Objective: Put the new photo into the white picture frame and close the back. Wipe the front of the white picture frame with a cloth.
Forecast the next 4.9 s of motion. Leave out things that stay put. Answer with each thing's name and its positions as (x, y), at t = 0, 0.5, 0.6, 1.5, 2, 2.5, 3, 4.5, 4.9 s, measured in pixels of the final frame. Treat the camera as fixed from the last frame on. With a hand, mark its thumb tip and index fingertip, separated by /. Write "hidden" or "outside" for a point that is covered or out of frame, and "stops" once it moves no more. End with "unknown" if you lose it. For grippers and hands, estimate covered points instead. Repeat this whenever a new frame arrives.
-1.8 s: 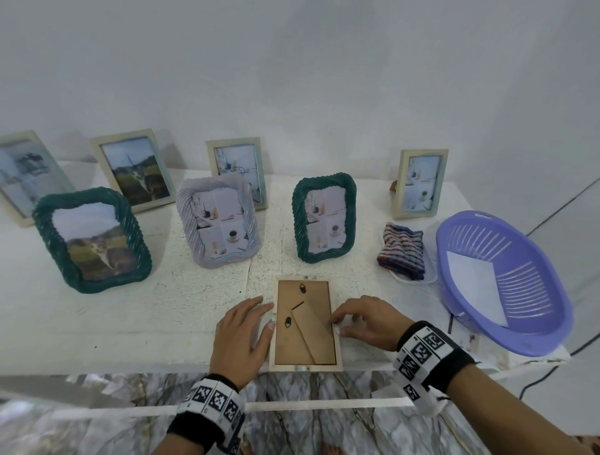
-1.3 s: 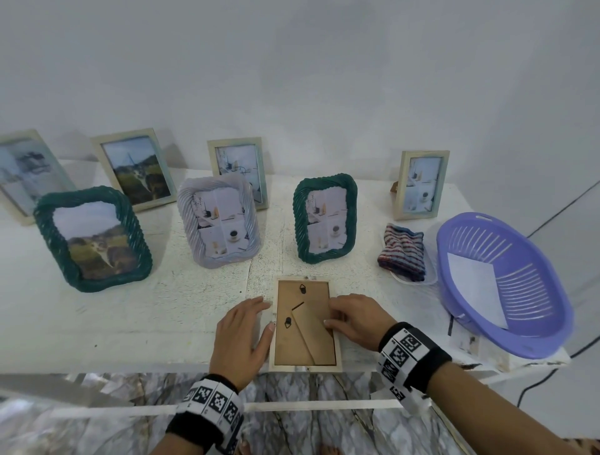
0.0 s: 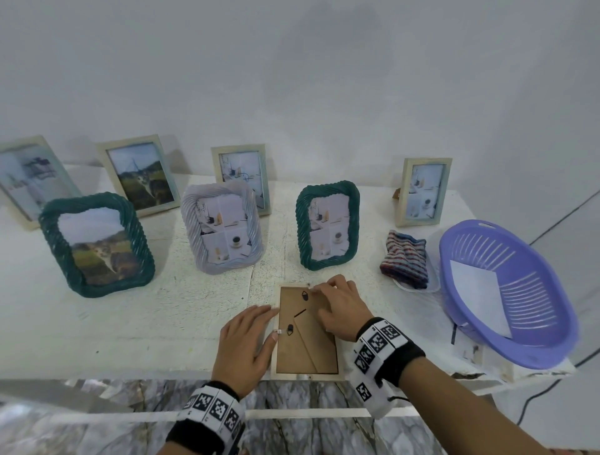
white picture frame with cat photo: (307, 331) (303, 331) (304, 331) (306, 331) (370, 335) (329, 313) (296, 302) (296, 296) (295, 293)
striped cloth: (405, 259) (405, 259) (405, 259) (405, 259) (405, 259) (405, 259) (399, 242) (290, 295) (300, 312)
left hand: (274, 334)/(278, 312) (274, 333)/(278, 311) (274, 334)/(278, 311) (262, 301)/(271, 293) (326, 307)/(331, 304) (296, 284)/(298, 268) (258, 274)/(256, 250) (266, 271)/(262, 241) (263, 267)/(260, 239)
right hand: (323, 307)/(313, 288) (297, 376)/(306, 308) (297, 381)/(308, 310) (324, 322)/(327, 299) (390, 320)/(383, 313) (378, 274)/(378, 270) (390, 263)/(402, 245) (299, 322)/(286, 299) (316, 331)/(301, 313)

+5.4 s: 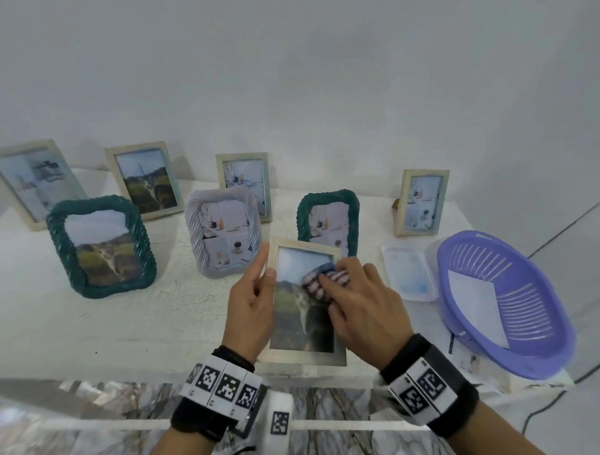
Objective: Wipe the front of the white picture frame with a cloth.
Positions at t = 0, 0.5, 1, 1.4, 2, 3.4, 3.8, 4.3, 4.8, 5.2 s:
white picture frame with cat photo: (303, 302) (300, 296) (307, 297) (312, 307) (300, 293) (303, 304) (298, 306) (302, 298) (306, 293) (302, 281)
striped cloth: (323, 281) (327, 310) (323, 296) (323, 270) (294, 313) (387, 244) (400, 252) (410, 266) stops
left hand: (269, 270)/(267, 243) (268, 262)/(267, 235) (276, 266)/(275, 240) (280, 273)/(278, 244) (269, 261)/(270, 235) (271, 272)/(271, 248) (267, 274)/(268, 249) (269, 266)/(271, 254) (312, 266)/(313, 255) (304, 254)/(321, 260)
right hand: (334, 307)/(328, 294) (338, 327)/(324, 328) (336, 318)/(314, 306) (326, 290)/(321, 263) (311, 337)/(292, 313) (390, 256)/(390, 238) (386, 267)/(401, 249) (378, 257)/(384, 251) (327, 293)/(315, 270) (316, 300)/(311, 269)

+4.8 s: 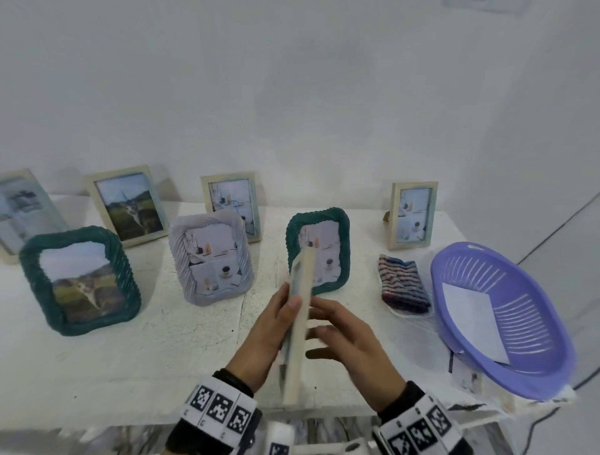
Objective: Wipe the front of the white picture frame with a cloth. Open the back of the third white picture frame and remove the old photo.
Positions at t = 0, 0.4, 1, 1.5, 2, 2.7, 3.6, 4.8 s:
white picture frame with cat photo: (297, 324) (291, 313) (308, 320) (295, 287) (347, 107) (338, 184) (332, 198) (332, 198)
white picture frame: (232, 204) (232, 204) (232, 204) (232, 204) (232, 204) (232, 204) (232, 204) (215, 141)
collage photo print: (232, 202) (232, 202) (232, 202) (232, 202) (232, 202) (232, 202) (232, 202) (228, 157)
left hand: (301, 298)/(303, 280) (292, 286)/(311, 287) (244, 276)/(284, 285) (245, 218)/(289, 244) (314, 56)/(335, 88) (320, 159)/(323, 176) (314, 157)/(308, 167) (209, 128)/(208, 129)
right hand: (318, 323)/(305, 298) (307, 332)/(301, 298) (351, 288)/(316, 310) (356, 259)/(322, 269) (385, 100)/(379, 83) (357, 162)/(356, 169) (356, 165)/(359, 167) (257, 124)/(256, 127)

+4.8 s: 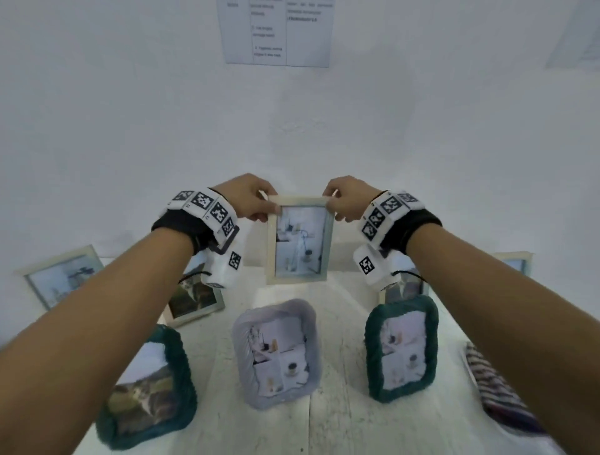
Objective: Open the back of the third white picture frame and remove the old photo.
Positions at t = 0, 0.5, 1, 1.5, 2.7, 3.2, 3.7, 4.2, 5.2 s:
white picture frame: (300, 239) (329, 336) outside outside outside outside outside outside outside
collage photo print: (300, 240) (330, 331) outside outside hidden hidden hidden hidden hidden
left hand: (279, 208)/(276, 207) (290, 258)/(290, 243) outside/(314, 409) outside/(339, 421) outside outside outside outside outside
right hand: (329, 200)/(326, 201) (389, 295)/(361, 295) outside/(347, 448) outside outside outside/(380, 438) (355, 428)/(361, 417) (349, 426)/(365, 424) outside

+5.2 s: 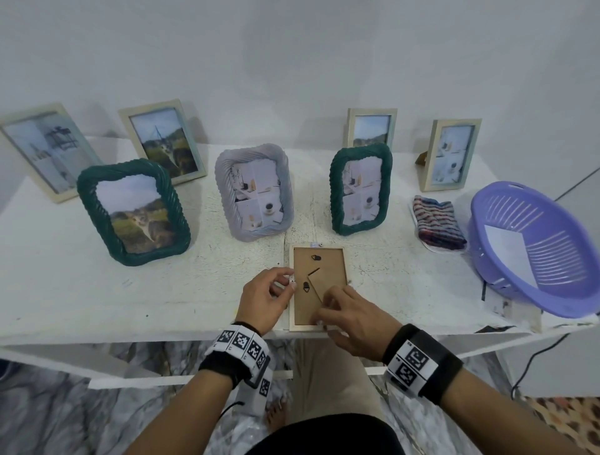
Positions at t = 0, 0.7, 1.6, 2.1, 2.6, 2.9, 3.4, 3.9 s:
brown backing board with stand: (319, 286) (320, 286) (352, 264) (384, 270) (388, 266) stops
right hand: (327, 333)/(317, 321) (325, 333)/(331, 327) (352, 274)/(371, 269) (351, 285)/(364, 256) (298, 316)/(310, 252) (297, 315)/(311, 251) (300, 299)/(316, 237) (332, 263)/(344, 236)

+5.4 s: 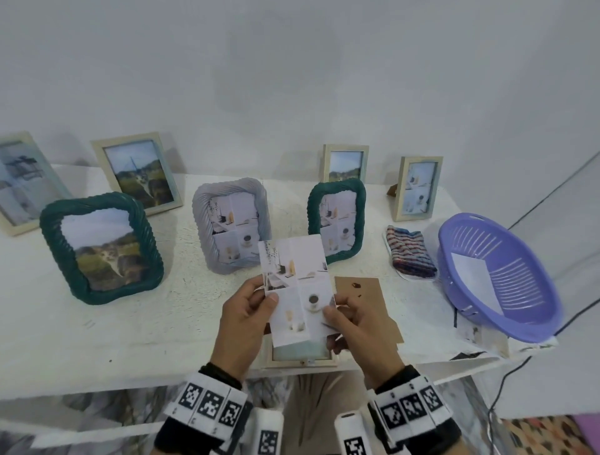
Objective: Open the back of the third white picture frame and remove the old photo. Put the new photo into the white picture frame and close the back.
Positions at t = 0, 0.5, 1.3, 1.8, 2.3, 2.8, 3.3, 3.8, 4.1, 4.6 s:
white picture frame: (302, 352) (302, 352) (302, 352) (302, 352) (302, 352) (302, 352) (303, 321) stops
collage photo print: (299, 289) (411, 334) (495, 338) (482, 338) stops
purple plastic basket: (499, 276) (499, 276) (518, 267) (509, 280) stops
photo print with white back: (476, 281) (476, 281) (476, 281) (476, 281) (476, 281) (472, 287) (519, 230) (340, 298) (304, 309) (301, 314)
left hand: (274, 295)/(278, 276) (390, 297)/(396, 282) (485, 293)/(476, 275) (471, 314)/(465, 291) (440, 314)/(443, 297) (297, 295)/(303, 289) (266, 306)/(266, 299) (269, 303)/(272, 293) (280, 317)/(279, 305) (280, 329)/(275, 304)
right hand: (327, 309)/(325, 308) (436, 370)/(433, 359) (515, 365)/(520, 365) (561, 343)/(566, 353) (470, 272)/(470, 257) (467, 269)/(462, 236) (527, 196)/(511, 183) (357, 263)/(335, 249) (318, 274)/(302, 260) (309, 282)/(302, 266)

